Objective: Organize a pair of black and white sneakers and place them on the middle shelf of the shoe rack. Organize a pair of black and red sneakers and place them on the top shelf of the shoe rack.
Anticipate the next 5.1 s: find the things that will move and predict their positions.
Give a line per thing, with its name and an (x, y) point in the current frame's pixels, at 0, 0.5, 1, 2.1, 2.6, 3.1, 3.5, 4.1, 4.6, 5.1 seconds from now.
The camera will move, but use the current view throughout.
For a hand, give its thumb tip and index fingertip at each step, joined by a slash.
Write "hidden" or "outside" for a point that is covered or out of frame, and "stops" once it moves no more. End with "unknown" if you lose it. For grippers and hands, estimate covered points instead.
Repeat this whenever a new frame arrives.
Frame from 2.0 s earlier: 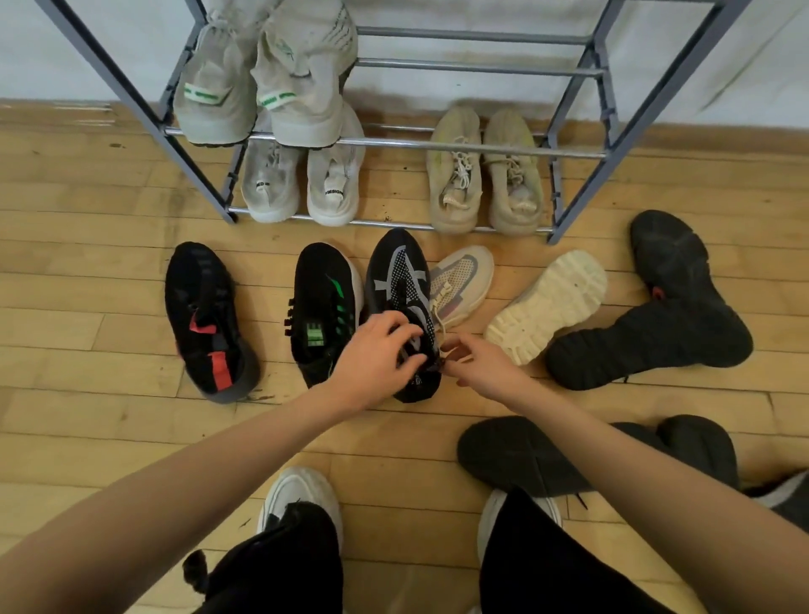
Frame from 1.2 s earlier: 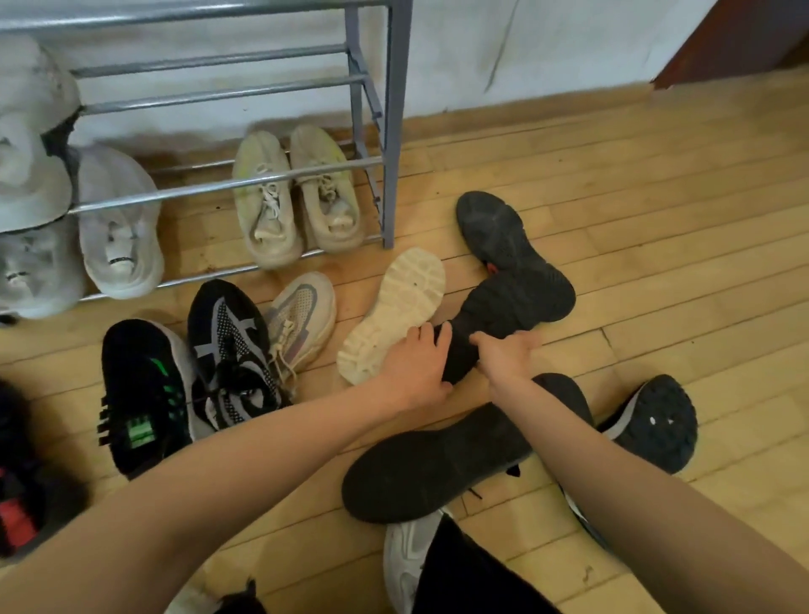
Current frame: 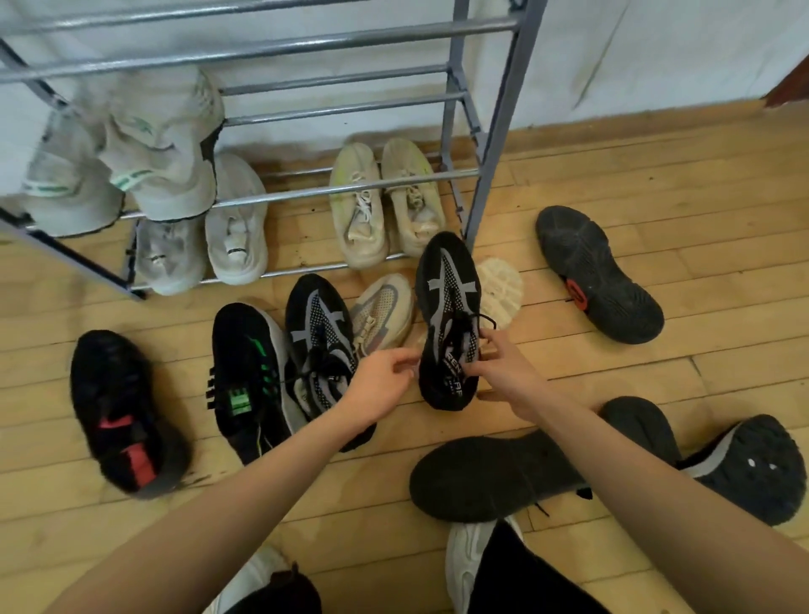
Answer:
black and white patterned sneaker: (326, 354) (326, 359) (330, 360) (316, 173) (316, 134) stops
black and white patterned sneaker: (449, 322) (428, 333) (404, 346) (411, 168) (392, 122) stops
black and red sneaker: (598, 275) (598, 275) (598, 275) (598, 275) (598, 275) (598, 275) (598, 275) (598, 275) (596, 267) (557, 299)
left hand: (411, 365)/(423, 343) (340, 387)/(301, 380) (349, 427)/(330, 422) (325, 268)/(317, 250) (316, 182)/(316, 179) (307, 173)/(311, 176) (326, 210)/(284, 190) (476, 345)/(465, 296) (475, 354)/(476, 305) (474, 357)/(467, 322)
right hand: (458, 367)/(472, 329) (450, 402)/(454, 346) (425, 402)/(433, 361) (426, 248)/(433, 205) (425, 148)/(424, 136) (422, 140)/(407, 132) (420, 165)/(427, 144) (577, 310)/(602, 276) (582, 305)/(615, 271) (548, 320)/(551, 312)

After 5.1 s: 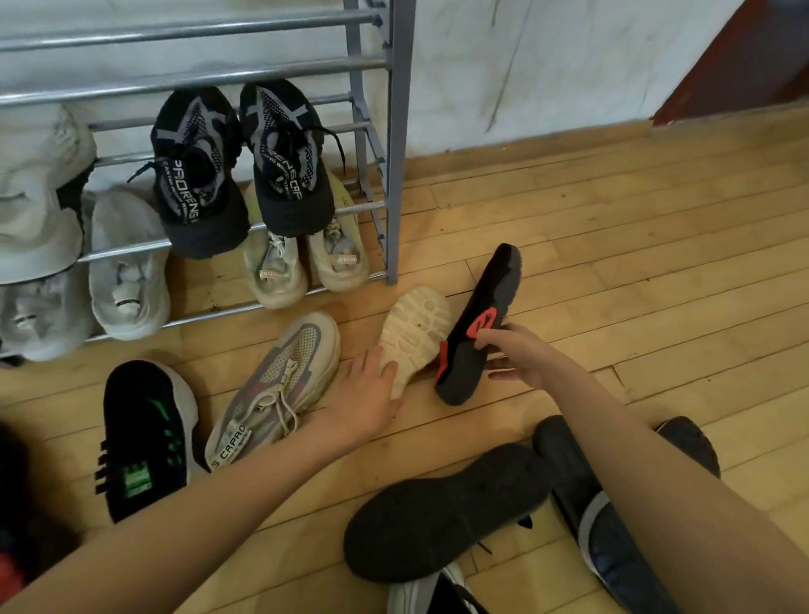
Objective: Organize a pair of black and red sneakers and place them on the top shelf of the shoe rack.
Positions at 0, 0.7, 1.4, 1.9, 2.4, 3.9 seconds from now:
black and red sneaker: (20, 519) (20, 519) (20, 519) (1, 503) (3, 504) outside
black and red sneaker: (480, 324) (478, 354) (190, 434) (159, 446) (171, 436) outside
left hand: (403, 394)/(395, 355) (368, 418)/(374, 376) (220, 448)/(227, 428) (37, 575)/(12, 566) (15, 593)/outside (14, 550)/outside
right hand: (473, 347)/(478, 336) (472, 376)/(482, 358) (263, 449)/(254, 410) (244, 472)/(262, 402) (251, 469)/(262, 403) (178, 422)/(146, 341)

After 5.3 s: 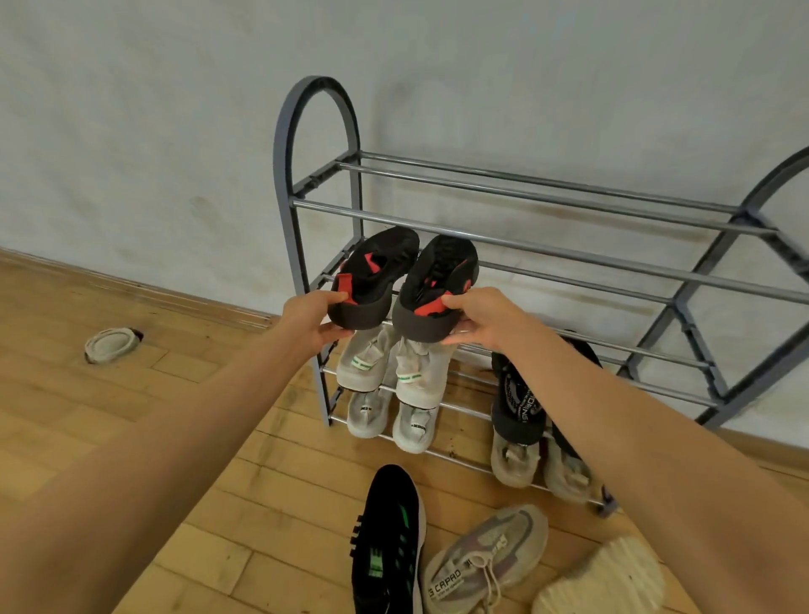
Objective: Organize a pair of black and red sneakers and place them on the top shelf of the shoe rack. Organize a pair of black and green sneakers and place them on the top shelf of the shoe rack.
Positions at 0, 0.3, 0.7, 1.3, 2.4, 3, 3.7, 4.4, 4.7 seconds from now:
black sneaker with orange marks: outside outside outside outside outside (581, 594) (523, 582) outside outside
left hand: (349, 301)/(338, 297) (353, 295)/(341, 292) (356, 298)/(345, 298) (446, 422)/(436, 401) outside (484, 579)/(491, 575) (526, 603)/(506, 562) outside outside
right hand: (439, 307)/(441, 300) (441, 305)/(440, 299) (438, 306)/(440, 302) (500, 426)/(502, 395) outside (562, 574)/(567, 545) (543, 610)/outside outside outside

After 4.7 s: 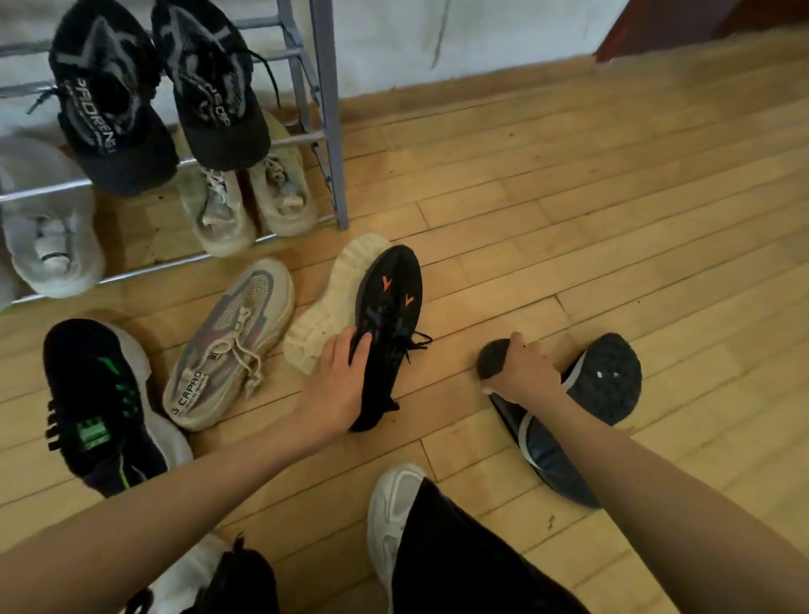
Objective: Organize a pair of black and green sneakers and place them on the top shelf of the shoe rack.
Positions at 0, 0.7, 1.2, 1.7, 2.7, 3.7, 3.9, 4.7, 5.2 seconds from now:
black and green sneaker: (107, 410) (107, 410) (107, 410) (107, 410) (107, 410) (131, 410) (135, 409) (181, 302) (154, 70)
black and green sneaker: (584, 403) (541, 364) (472, 303) (411, 308) (316, 289) (27, 436) (39, 437) (81, 332) outside
black shoe with dark gray sole: (531, 424) (470, 367) stops
left hand: (359, 384)/(361, 323) (478, 381)/(458, 339) (448, 327)/(432, 287) (352, 369)/(379, 353) (287, 388)/(288, 349) (19, 542)/(15, 508) (49, 535)/(44, 504) (59, 495)/(44, 439) outside
right hand: (479, 387)/(515, 340) (473, 343)/(499, 340) (463, 294)/(466, 277) (407, 310)/(423, 303) (335, 316)/(344, 275) (141, 463)/(189, 454) (146, 466)/(180, 435) (239, 378)/(227, 328) (237, 219)/(243, 147)

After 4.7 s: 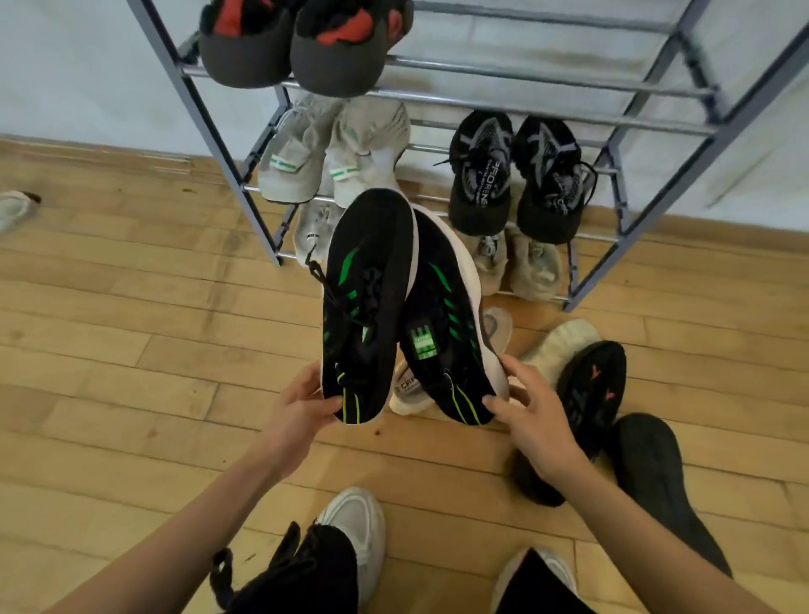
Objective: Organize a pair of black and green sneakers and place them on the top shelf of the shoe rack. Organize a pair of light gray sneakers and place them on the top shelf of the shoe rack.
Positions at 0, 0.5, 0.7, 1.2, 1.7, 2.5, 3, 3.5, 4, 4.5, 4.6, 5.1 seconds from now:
black and green sneaker: (449, 317) (553, 170) (594, 91) (608, 37) (605, 63) (616, 54) (616, 104) stops
black and green sneaker: (368, 304) (441, 129) (457, 51) (505, 31) (514, 47) (517, 37) (505, 92) stops
light gray sneaker with cream sole: (436, 370) (436, 370) (436, 370) (436, 370) (436, 370) (436, 370) (436, 370) (446, 359) (423, 367) (428, 352) stops
light gray sneaker with cream sole: (554, 354) (554, 354) (554, 354) (554, 354) (554, 354) (554, 354) (554, 354) (540, 369) (540, 364) (495, 376) (495, 377) (534, 374)
left hand: (342, 408)/(349, 367) (415, 273)/(423, 224) (432, 186)/(441, 157) (484, 90)/(489, 83) (501, 77)/(502, 73) (499, 108)/(489, 92) (438, 332)/(435, 310) (432, 380)/(416, 361) (404, 381)/(394, 385) (481, 376)/(462, 369) (497, 424)/(475, 390) (516, 408)/(533, 389)
right hand: (481, 395)/(486, 352) (576, 288)/(602, 241) (621, 213)/(642, 168) (637, 90)/(625, 81) (646, 88)/(636, 77) (664, 105)/(649, 115) (555, 349)/(573, 336) (484, 396)/(521, 352) (487, 406)/(514, 358) (490, 428)/(486, 386) (509, 421)/(497, 393) (551, 377)/(547, 383)

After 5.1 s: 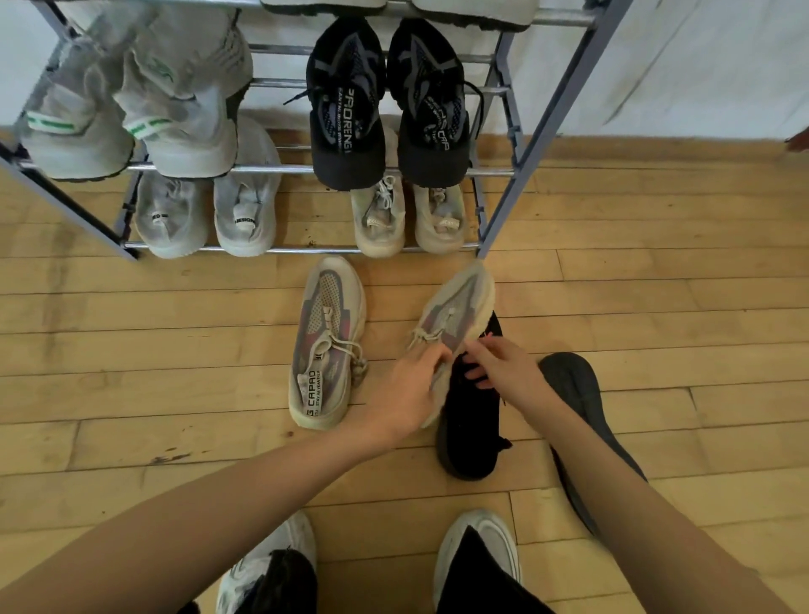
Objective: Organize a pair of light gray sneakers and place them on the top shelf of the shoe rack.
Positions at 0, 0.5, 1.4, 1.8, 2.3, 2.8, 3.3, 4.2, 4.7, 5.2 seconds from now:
light gray sneaker with cream sole: (326, 342) (328, 341) (322, 340) (319, 340) (322, 341) (317, 340) (346, 304) hidden hidden hidden
light gray sneaker with cream sole: (449, 335) (433, 346) (330, 328) (243, 349) (254, 352) (255, 347) (257, 310) hidden hidden hidden
left hand: (432, 379)/(448, 355) (316, 369)/(316, 346) (320, 364)/(319, 330) (220, 390)/(237, 356) (238, 428)/(241, 381) (242, 418)/(237, 374) (238, 417)/(236, 350) unknown
right hand: (465, 337)/(465, 343) (429, 350)/(470, 337) (360, 328)/(370, 313) (332, 372)/(371, 352) (325, 401)/(358, 374) (319, 398)/(351, 364) (359, 385)/(369, 337) unknown

